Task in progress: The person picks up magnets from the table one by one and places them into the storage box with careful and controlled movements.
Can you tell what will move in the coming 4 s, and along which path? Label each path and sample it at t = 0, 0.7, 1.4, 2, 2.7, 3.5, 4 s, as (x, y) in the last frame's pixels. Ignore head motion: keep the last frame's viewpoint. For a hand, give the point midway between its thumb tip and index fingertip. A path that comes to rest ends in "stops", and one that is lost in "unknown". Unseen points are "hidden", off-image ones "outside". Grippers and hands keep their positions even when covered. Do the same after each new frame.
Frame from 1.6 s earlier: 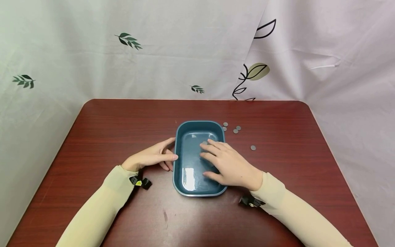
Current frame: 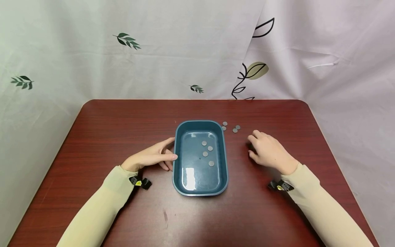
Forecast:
small round gray magnet: hidden (253, 146) (247, 151) (235, 150) (205, 163) (200, 176) (200, 178)
right hand: (250, 148) (252, 147) (246, 153) (235, 152) (202, 165) (199, 178) (197, 179)

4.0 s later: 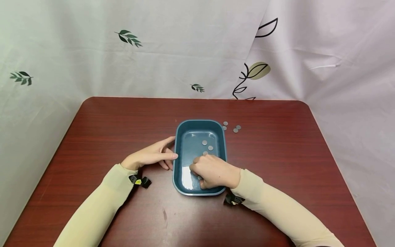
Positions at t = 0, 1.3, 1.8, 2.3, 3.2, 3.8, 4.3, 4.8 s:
small round gray magnet: (239, 127) (239, 127) (239, 127) (239, 127) (239, 127) (240, 130) (245, 135) (250, 145)
right hand: (198, 179) (195, 179) (196, 175) (202, 167) (233, 132) (237, 131) (242, 137) (247, 148)

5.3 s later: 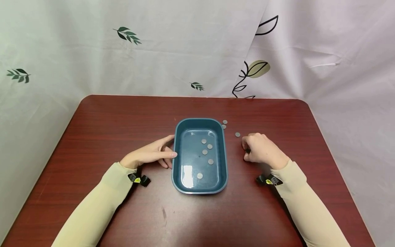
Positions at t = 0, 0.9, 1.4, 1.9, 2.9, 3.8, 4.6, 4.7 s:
small round gray magnet: (248, 151) (232, 153) (215, 161) (208, 172) (207, 177) stops
right hand: (247, 153) (229, 156) (212, 164) (206, 173) (207, 178) (205, 179) (202, 172) (203, 171)

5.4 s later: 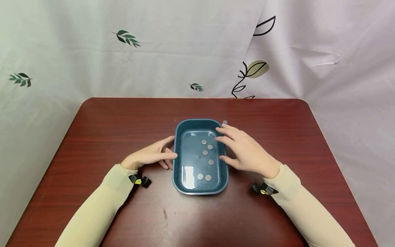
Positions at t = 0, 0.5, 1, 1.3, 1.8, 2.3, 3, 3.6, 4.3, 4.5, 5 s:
small round gray magnet: (237, 135) (237, 135) (237, 135) (237, 134) (238, 138) (236, 146) (232, 148) (216, 154) (202, 162) (202, 165) (203, 168)
right hand: (216, 150) (227, 138) (235, 135) (235, 135) (237, 139) (237, 147) (230, 149) (213, 156) (200, 165) (201, 168) (203, 171)

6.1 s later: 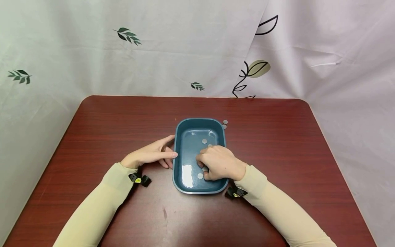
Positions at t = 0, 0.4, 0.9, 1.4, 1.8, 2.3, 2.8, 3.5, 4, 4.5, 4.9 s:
right hand: (204, 172) (203, 172) (200, 170) (198, 169) (197, 167) (195, 164) (200, 154) (219, 131) (227, 124) stops

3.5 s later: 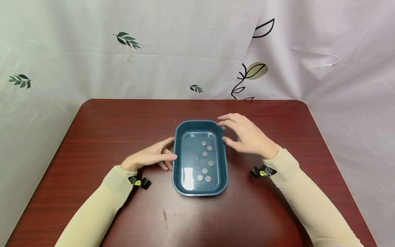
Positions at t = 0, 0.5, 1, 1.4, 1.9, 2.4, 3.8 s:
small round gray magnet: (224, 124) (224, 124) (224, 123) (225, 124) (228, 127) (233, 132) (243, 150)
small round gray magnet: (223, 128) (223, 128) (223, 128) (223, 128) (224, 129) (228, 133) (232, 138)
right hand: (218, 133) (226, 126) (223, 126) (223, 126) (228, 129) (231, 134) (241, 151)

